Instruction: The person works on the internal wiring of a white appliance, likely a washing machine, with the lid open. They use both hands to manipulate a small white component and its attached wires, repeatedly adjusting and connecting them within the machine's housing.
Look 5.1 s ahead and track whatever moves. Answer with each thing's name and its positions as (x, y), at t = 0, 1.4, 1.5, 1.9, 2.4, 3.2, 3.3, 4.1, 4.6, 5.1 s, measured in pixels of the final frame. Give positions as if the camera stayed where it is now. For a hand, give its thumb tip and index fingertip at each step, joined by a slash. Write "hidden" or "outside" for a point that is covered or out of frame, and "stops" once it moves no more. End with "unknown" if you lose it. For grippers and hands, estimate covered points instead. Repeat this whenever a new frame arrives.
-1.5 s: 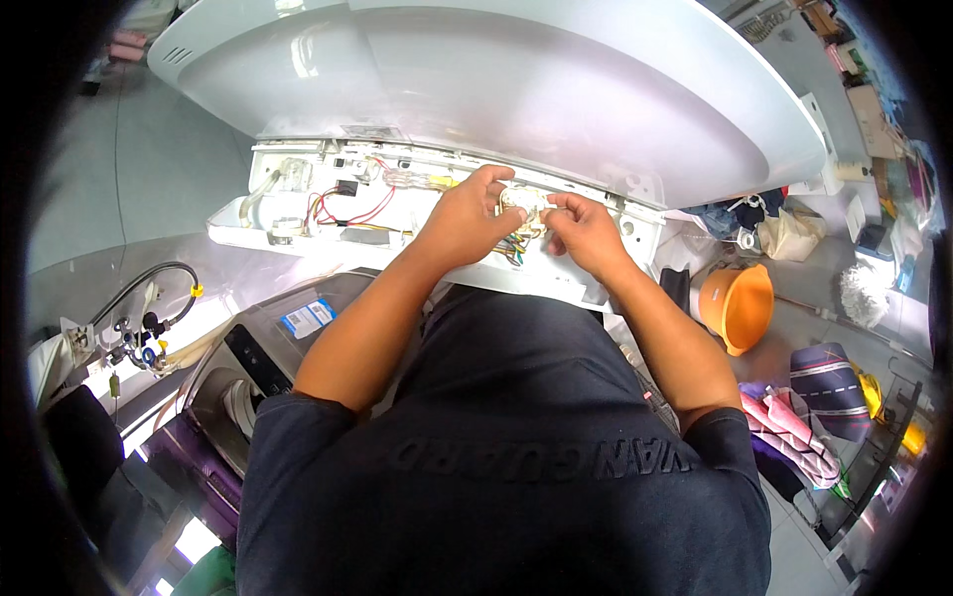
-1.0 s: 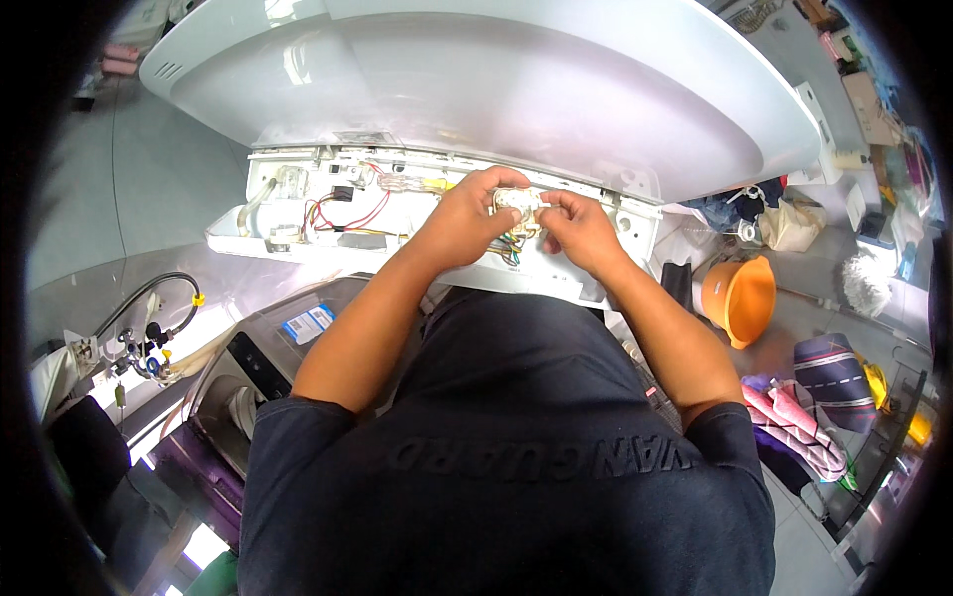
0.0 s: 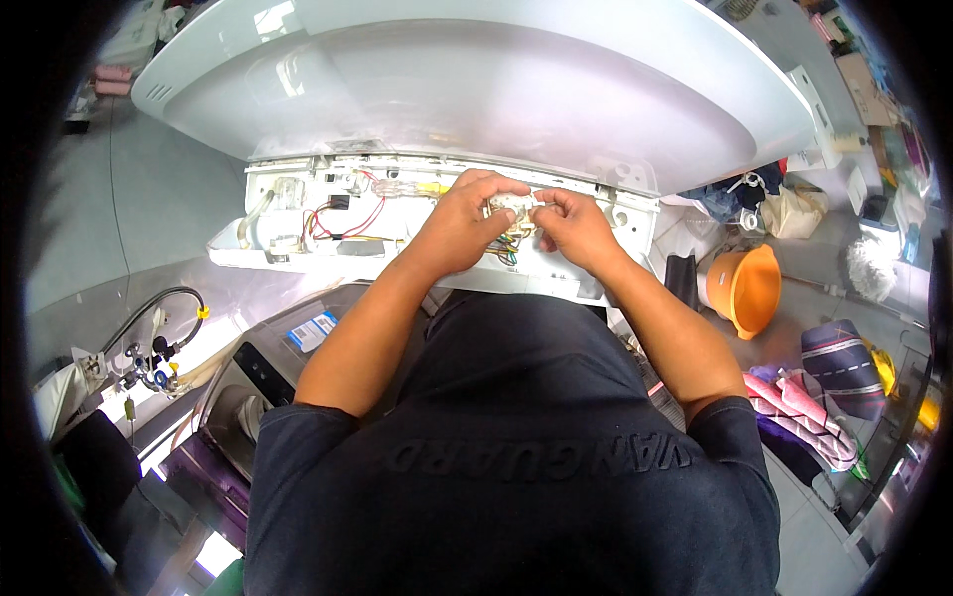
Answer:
left hand: (510, 217)/(520, 189) (512, 197)/(511, 196) (512, 197)/(511, 196) (508, 194)/(503, 195) (509, 194)/(503, 197) (506, 194)/(504, 199) (507, 195)/(502, 200) (505, 198)/(497, 197) (501, 203)/(495, 205) (496, 188)/(493, 194)

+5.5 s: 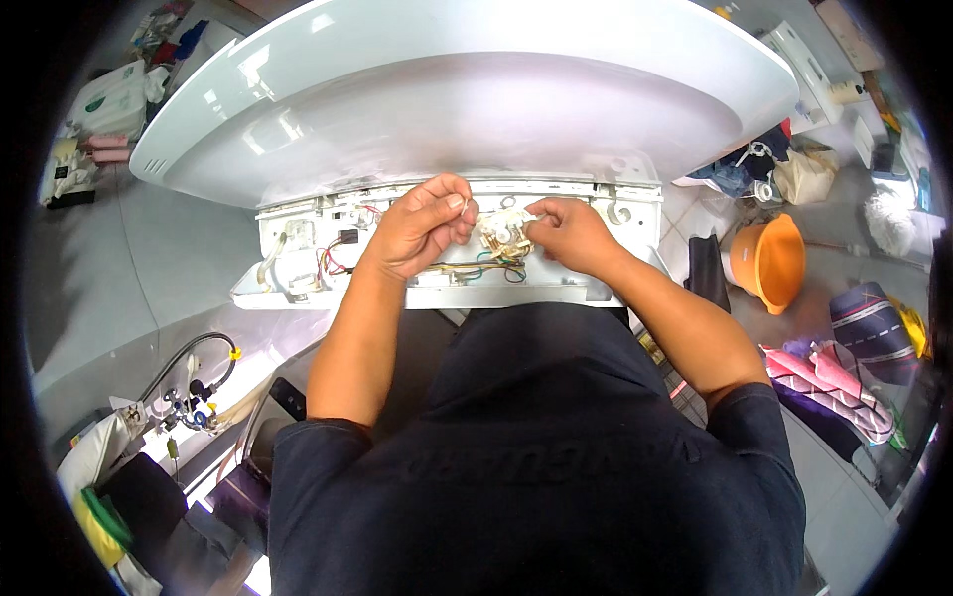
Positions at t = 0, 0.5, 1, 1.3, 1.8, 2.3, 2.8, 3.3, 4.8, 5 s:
small white plastic pin: (465, 204) (466, 205) (457, 194) (456, 191) (453, 187) (469, 194) (483, 211) hidden (489, 222) (493, 222)
left hand: (458, 200)/(466, 196) (458, 205)/(465, 194) (450, 196)/(459, 186) (447, 192)/(454, 183) (442, 190)/(452, 178) (462, 195)/(469, 185) (480, 207)/(479, 205) (496, 218)/(495, 216) stops

